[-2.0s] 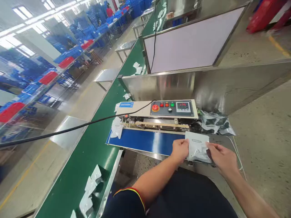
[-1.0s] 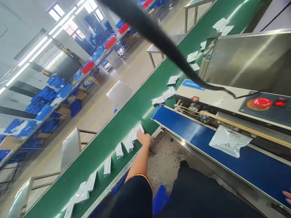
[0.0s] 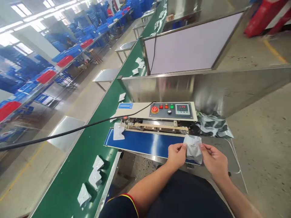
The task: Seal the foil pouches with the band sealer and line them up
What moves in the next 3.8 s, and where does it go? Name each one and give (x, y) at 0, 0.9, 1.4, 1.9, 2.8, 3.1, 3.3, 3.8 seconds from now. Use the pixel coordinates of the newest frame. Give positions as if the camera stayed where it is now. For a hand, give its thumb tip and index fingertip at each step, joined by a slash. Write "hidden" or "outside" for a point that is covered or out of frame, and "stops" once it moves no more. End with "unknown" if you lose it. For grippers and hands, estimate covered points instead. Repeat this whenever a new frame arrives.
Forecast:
silver foil pouch: (193, 148) (119, 140) (119, 140) (119, 140) hidden hidden hidden hidden
silver foil pouch: (98, 163) (98, 163) (98, 153) (176, 145) (175, 142) (164, 142) stops
silver foil pouch: (95, 178) (95, 178) (95, 178) (95, 178) (95, 178) (95, 178) (95, 178) (94, 141)
left hand: (187, 143)/(188, 153) (115, 154)/(111, 150) (93, 154)/(98, 154) (167, 141)/(168, 140) (161, 136)/(164, 138) (115, 152)/(113, 148) (110, 151)/(107, 149) (97, 142)/(100, 140)

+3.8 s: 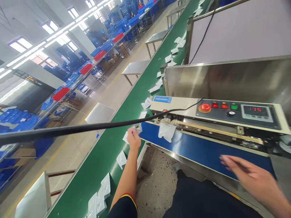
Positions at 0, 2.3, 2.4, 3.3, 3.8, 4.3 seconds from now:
silver foil pouch: (137, 128) (149, 140) (149, 140) hidden hidden hidden
bunch of foil pouches: hidden hidden hidden (133, 138) (123, 158) (124, 154)
silver foil pouch: hidden (104, 179) (104, 179) (104, 179) (104, 179) (110, 169)
silver foil pouch: hidden (96, 200) (96, 200) (96, 200) (104, 185) (108, 175)
left hand: (134, 129)/(136, 128) (129, 127)/(129, 125) (126, 131)/(126, 129) (100, 193)/(101, 190) (108, 188)/(106, 183) (112, 176)/(116, 172)
right hand: (217, 159)/(217, 157) (171, 156)/(177, 158) (141, 141)/(148, 143) (131, 145)/(130, 142) (120, 176)/(119, 157) (124, 159)/(122, 155)

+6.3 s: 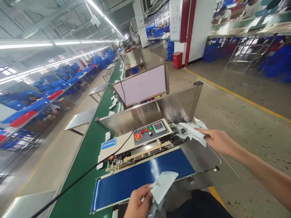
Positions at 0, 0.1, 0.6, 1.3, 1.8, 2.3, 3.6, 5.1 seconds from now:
bunch of foil pouches: (193, 132) (188, 121) (180, 126) (180, 128) (180, 128) (180, 128) (180, 128) hidden
silver foil pouch: (162, 186) (180, 169) (201, 155) (191, 149) (191, 168) (192, 157) (149, 164) (149, 164)
silver foil pouch: (156, 208) (170, 193) (194, 175) (187, 167) hidden hidden (181, 156) (150, 163)
left hand: (155, 190)/(161, 200) (172, 173)/(177, 186) (191, 159)/(197, 170) (184, 155)/(182, 165) (187, 153)/(188, 160) (186, 155)/(190, 165) (179, 155)/(179, 155) (168, 157)/(169, 157)
right hand: (204, 131)/(194, 125) (196, 126)/(188, 121) (173, 125)/(172, 117) (189, 147)/(180, 140) (195, 164)/(191, 165) (200, 156)/(200, 159) (185, 146)/(181, 145) (186, 117)/(186, 119)

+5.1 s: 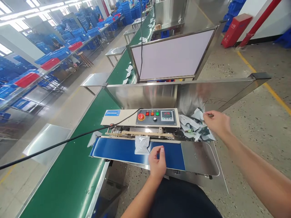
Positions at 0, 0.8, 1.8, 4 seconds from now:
silver foil pouch: (198, 115) (192, 157) (153, 144) hidden
silver foil pouch: hidden hidden (186, 122) (162, 146)
left hand: (162, 148)/(164, 147) (185, 149)/(184, 154) (150, 145)/(150, 144) (152, 143)/(152, 142)
right hand: (205, 115)/(203, 117) (199, 156)/(198, 158) (191, 128)/(192, 119) (190, 128)/(191, 126)

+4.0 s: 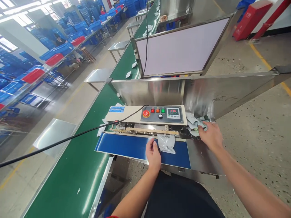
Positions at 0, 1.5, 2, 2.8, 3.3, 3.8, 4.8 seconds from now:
silver foil pouch: (166, 144) (108, 134) hidden hidden hidden hidden hidden
silver foil pouch: (199, 124) (178, 144) (104, 134) (104, 134) (104, 134) (104, 134) hidden
silver foil pouch: hidden hidden hidden (204, 149) (200, 153) (187, 147) (137, 141)
left hand: (157, 140)/(156, 139) (170, 136)/(170, 142) (163, 143)/(165, 143) (195, 150)/(195, 151) (186, 145)/(186, 146) (180, 140)/(180, 146) (189, 149)/(188, 141)
right hand: (196, 126)/(197, 124) (184, 138)/(186, 141) unknown

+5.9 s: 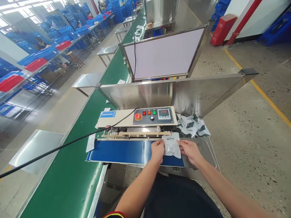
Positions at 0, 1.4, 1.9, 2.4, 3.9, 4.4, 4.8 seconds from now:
silver foil pouch: (171, 145) (93, 142) (93, 142) (93, 142) hidden hidden hidden
silver foil pouch: hidden (185, 149) (161, 147) (140, 145) hidden hidden hidden
silver foil pouch: hidden hidden hidden (193, 120) (160, 145) (137, 145) (137, 145)
silver foil pouch: hidden hidden hidden hidden (190, 125) (192, 125) (196, 151)
left hand: (167, 137)/(167, 141) (178, 141)/(175, 153) unknown
right hand: (174, 141)/(178, 144) (189, 146)/(191, 151) (178, 137)/(179, 137) (198, 119)/(197, 121) (182, 132)/(185, 134) (197, 125)/(196, 128) (202, 143)/(198, 143)

